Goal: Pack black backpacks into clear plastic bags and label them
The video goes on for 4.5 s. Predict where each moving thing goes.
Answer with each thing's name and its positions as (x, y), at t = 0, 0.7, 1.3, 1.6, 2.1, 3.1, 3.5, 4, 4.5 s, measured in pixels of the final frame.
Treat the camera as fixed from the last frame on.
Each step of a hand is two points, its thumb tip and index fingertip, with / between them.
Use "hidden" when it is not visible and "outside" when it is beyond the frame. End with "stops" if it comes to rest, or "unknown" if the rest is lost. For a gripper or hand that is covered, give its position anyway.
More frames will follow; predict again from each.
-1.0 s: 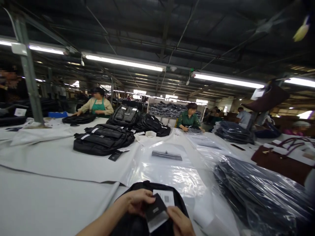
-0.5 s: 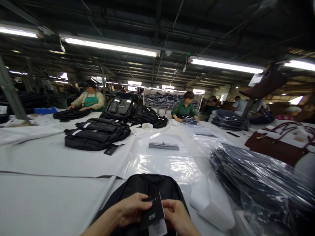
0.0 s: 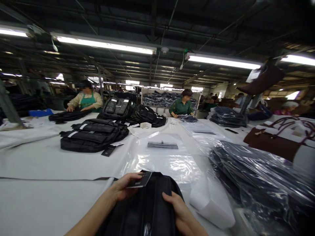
black backpack: (147, 208) (144, 211) (149, 212) (148, 216) (150, 222) (152, 188) stops
left hand: (143, 179)/(145, 178) (160, 187)/(157, 188) (159, 191)/(158, 189) (145, 183)/(144, 185) unknown
right hand: (164, 194)/(160, 193) (165, 205)/(171, 190) (201, 198)/(193, 192) (198, 192)/(192, 183) (178, 191)/(176, 184) (172, 159)/(173, 163) (169, 158)/(170, 163) (168, 163)/(169, 162) unknown

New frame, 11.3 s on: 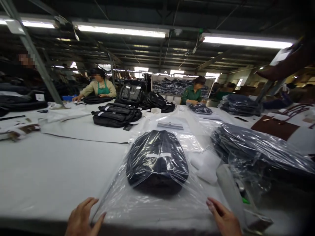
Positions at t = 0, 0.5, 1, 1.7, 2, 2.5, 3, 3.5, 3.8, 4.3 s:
clear plastic bag: (157, 172) (157, 172) (155, 171) (155, 168) (155, 170) (154, 163) (155, 167) (156, 170) stops
right hand: (209, 202)/(208, 199) (212, 207)/(211, 197) (161, 176)/(154, 165) (159, 185)/(152, 173) (159, 187)/(153, 175) (159, 186)/(152, 174) (169, 190)/(165, 175) (181, 203)/(175, 200) (184, 207)/(176, 199) (186, 206)/(177, 201)

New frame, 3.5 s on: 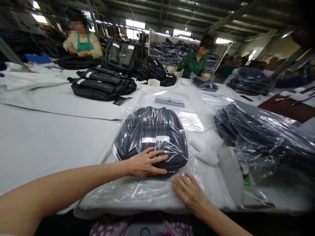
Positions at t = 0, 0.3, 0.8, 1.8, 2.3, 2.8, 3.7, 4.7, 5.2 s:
clear plastic bag: (152, 154) (153, 155) (153, 155) (152, 157) (152, 156) (150, 145) (152, 151) (152, 142) (153, 142)
left hand: (155, 173)/(166, 173) (156, 174)/(166, 173) (157, 175)/(167, 173) (156, 182)/(166, 175) (155, 182)/(165, 176) (153, 179)/(166, 175) unknown
right hand: (179, 190)/(172, 185) (182, 194)/(173, 186) (185, 194)/(174, 187) (181, 198)/(174, 193) (182, 199)/(173, 193) unknown

